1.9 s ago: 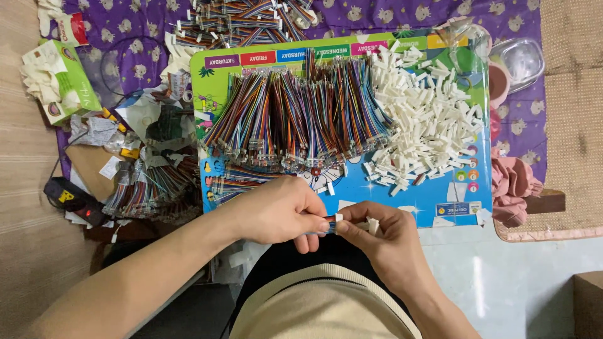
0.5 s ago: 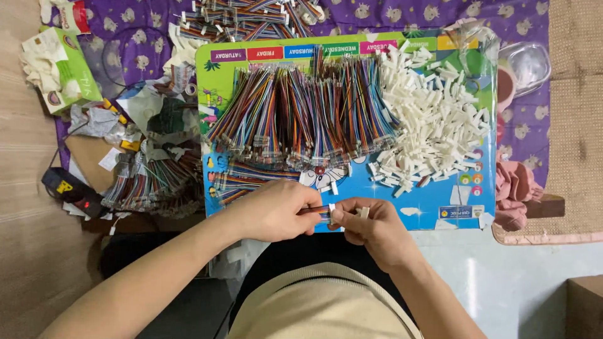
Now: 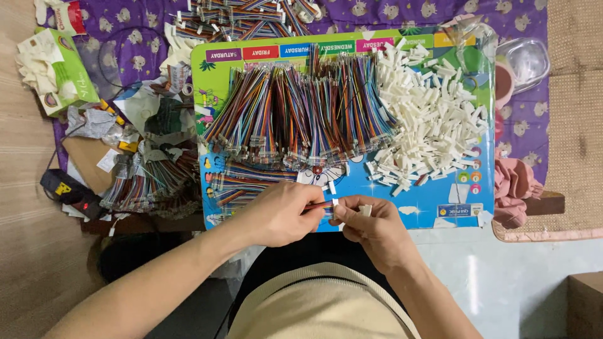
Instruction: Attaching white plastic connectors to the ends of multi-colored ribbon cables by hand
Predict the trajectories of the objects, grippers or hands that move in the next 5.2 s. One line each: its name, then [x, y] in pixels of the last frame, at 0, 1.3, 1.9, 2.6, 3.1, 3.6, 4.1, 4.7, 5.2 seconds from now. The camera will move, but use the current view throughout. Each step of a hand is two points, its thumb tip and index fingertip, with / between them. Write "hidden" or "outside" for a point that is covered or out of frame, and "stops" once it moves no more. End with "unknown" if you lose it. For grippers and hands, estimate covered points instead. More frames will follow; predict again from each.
multi-colored ribbon cable: [300, 209] [271, 194] [271, 194] [271, 194] [271, 194] hidden hidden hidden hidden
multi-colored ribbon cable: hidden hidden [310, 122] [323, 144] [316, 177] [324, 238] [317, 238] [299, 230] [302, 232]
handful of white plastic connectors: [366, 211] [359, 208] [356, 194] [363, 205] [368, 231] hidden hidden [376, 215] [363, 216]
white plastic connector: [335, 203] [308, 197] [308, 197] [308, 197] [308, 197] hidden hidden hidden hidden
left hand: [320, 211]/[311, 222] [324, 148]/[336, 137] [326, 129]/[325, 131] [332, 172]/[346, 185] [311, 124]/[326, 127] [361, 204]/[363, 206] [361, 203]/[358, 207] [345, 219]/[345, 225] [353, 226]/[350, 231]
right hand: [334, 208]/[333, 211] [349, 179]/[337, 178] [356, 151]/[321, 161] [331, 198]/[333, 207] [332, 227]/[327, 237] [361, 178]/[363, 209] [354, 176]/[348, 177] [369, 197]/[354, 182] [350, 212]/[342, 200]

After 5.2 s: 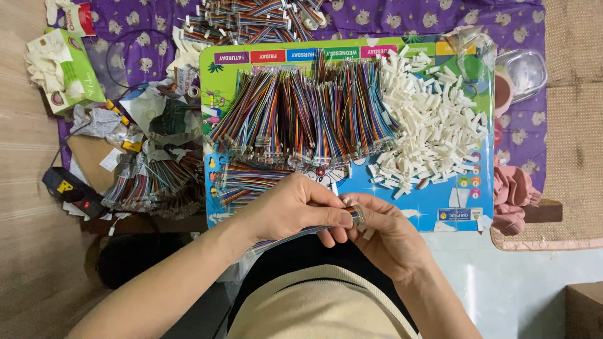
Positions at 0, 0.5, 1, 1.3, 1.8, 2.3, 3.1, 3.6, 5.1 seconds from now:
multi-colored ribbon cable: [303, 231] [308, 223] [293, 226] [292, 228] [288, 226] [287, 226] [298, 227] [295, 237] [315, 222]
handful of white plastic connectors: [363, 217] [371, 212] [379, 223] [379, 223] [378, 222] [374, 225] [371, 226] [358, 231] [375, 215]
white plastic connector: hidden [357, 210] [354, 219] [353, 220] [350, 220] [347, 221] [343, 221] [335, 225] [353, 210]
left hand: [354, 223]/[351, 229] [347, 227]/[345, 236] [340, 233]/[331, 240] [338, 234]/[328, 243] [335, 232]/[325, 242] [333, 232]/[320, 240] [336, 230]/[319, 239] [328, 235]/[315, 252] [343, 205]/[339, 217]
right hand: [350, 212]/[342, 201] [355, 222]/[342, 192] [359, 229]/[351, 218] [358, 228]/[351, 218] [355, 227]/[349, 220] [351, 228]/[345, 223] [341, 227]/[343, 227] [330, 233]/[335, 233] [355, 216]/[352, 213]

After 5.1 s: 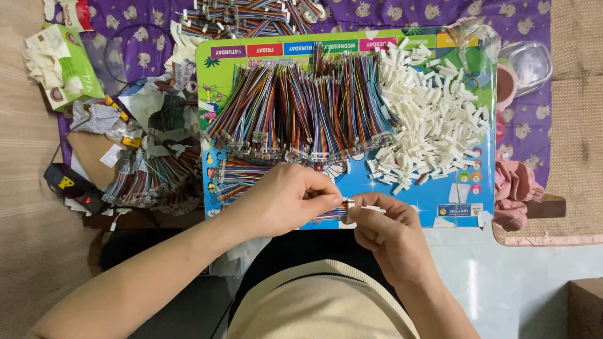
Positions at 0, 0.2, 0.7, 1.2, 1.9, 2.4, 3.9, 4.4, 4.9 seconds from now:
multi-colored ribbon cable: [311, 217] [312, 218] [296, 222] [309, 216] [266, 187] [264, 186] hidden hidden hidden
multi-colored ribbon cable: hidden hidden hidden hidden hidden hidden [326, 222] [327, 230] [313, 209]
handful of white plastic connectors: [373, 210] [374, 211] [376, 212] [373, 215] [363, 220] [347, 232] hidden hidden [390, 211]
white plastic connector: [350, 204] [351, 206] [356, 208] [345, 208] [311, 192] [309, 193] hidden hidden hidden
left hand: [340, 200]/[336, 212] [339, 199]/[334, 212] [333, 202]/[324, 211] [335, 199]/[317, 210] [284, 183]/[285, 185] [344, 155]/[347, 140] [360, 196]/[361, 196] [365, 206]/[364, 205] [352, 187]/[354, 200]
right hand: [353, 211]/[349, 208] [353, 213]/[350, 209] [358, 216]/[354, 212] [347, 217]/[349, 218] [358, 190]/[337, 202] [335, 207]/[325, 203] [373, 166]/[371, 204] [358, 166]/[355, 190] [373, 182]/[357, 151]

